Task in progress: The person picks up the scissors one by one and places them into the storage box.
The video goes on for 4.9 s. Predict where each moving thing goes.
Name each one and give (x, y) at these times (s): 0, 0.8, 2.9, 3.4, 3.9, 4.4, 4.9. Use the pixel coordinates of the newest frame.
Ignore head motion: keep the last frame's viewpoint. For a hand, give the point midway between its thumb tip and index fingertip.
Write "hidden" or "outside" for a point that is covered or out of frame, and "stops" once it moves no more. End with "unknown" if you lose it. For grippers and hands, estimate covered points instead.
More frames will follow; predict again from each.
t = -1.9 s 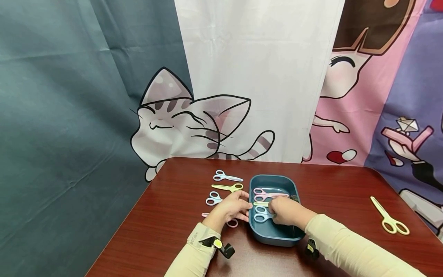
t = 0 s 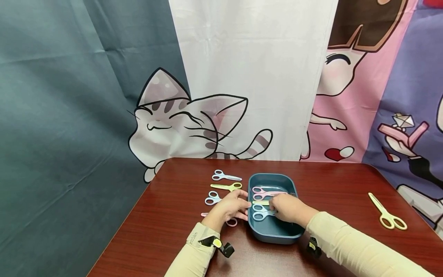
large yellow-green scissors: (386, 213) (386, 213) hidden hidden (364, 200) (336, 194) (312, 193)

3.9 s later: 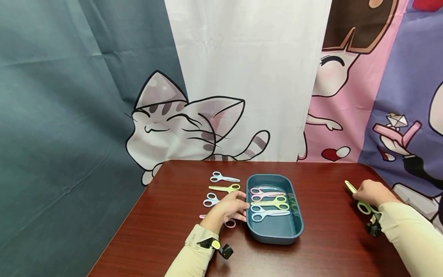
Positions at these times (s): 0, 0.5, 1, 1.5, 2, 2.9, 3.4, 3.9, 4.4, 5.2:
large yellow-green scissors: (361, 199) (333, 194) (310, 193) (288, 197) (278, 205) (273, 221) stops
right hand: (359, 199) (331, 194) (307, 193) (286, 198) (276, 204) (273, 222) (272, 227) (271, 226) (272, 203) (294, 199)

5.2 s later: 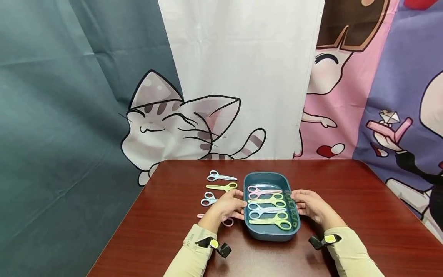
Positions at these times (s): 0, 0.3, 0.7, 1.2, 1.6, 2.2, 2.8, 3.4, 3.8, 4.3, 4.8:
pink scissors: (223, 220) (223, 220) (223, 220) (223, 220) (218, 215) (218, 205) (239, 188) (260, 186) (268, 187) stops
left hand: (246, 201) (246, 201) (238, 197) (215, 213) (212, 220) (212, 209) (233, 192) (255, 189) (261, 190) (266, 190) (265, 191)

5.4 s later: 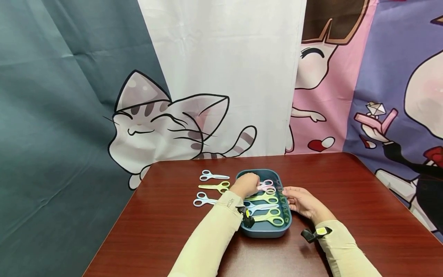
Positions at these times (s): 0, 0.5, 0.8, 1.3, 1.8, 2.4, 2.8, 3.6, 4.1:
light blue scissors: (209, 201) (209, 201) (209, 201) (209, 201) (211, 202) (212, 202) (213, 195) (250, 181) (264, 189)
left hand: (255, 188) (257, 188) (253, 177) (217, 190) (215, 203) (215, 205) (217, 197) (251, 184) (264, 191)

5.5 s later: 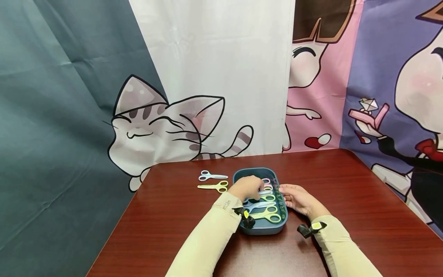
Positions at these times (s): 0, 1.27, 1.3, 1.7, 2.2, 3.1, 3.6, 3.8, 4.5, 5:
small yellow-green scissors: (215, 186) (215, 186) (215, 186) (213, 186) (212, 185) (219, 174) (235, 175) (242, 176) (259, 192) (264, 198)
left hand: (258, 196) (218, 178) (217, 179) (213, 187) (214, 187) (219, 176) (235, 177) (241, 178) (253, 192) (257, 198)

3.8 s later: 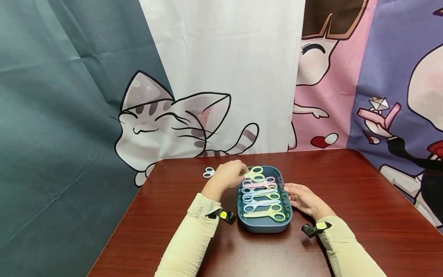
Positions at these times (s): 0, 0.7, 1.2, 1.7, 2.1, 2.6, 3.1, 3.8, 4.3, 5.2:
small yellow-green scissors: (248, 174) (265, 190) (269, 197) (268, 201) stops
light blue scissors: (212, 172) (212, 172) (212, 172) (212, 172) (212, 172) (212, 172) (212, 172) (212, 172) (225, 174) (222, 177)
left hand: (246, 177) (258, 190) (262, 197) (261, 201) (260, 202) (261, 201) (262, 186) (224, 165) (222, 174) (216, 177)

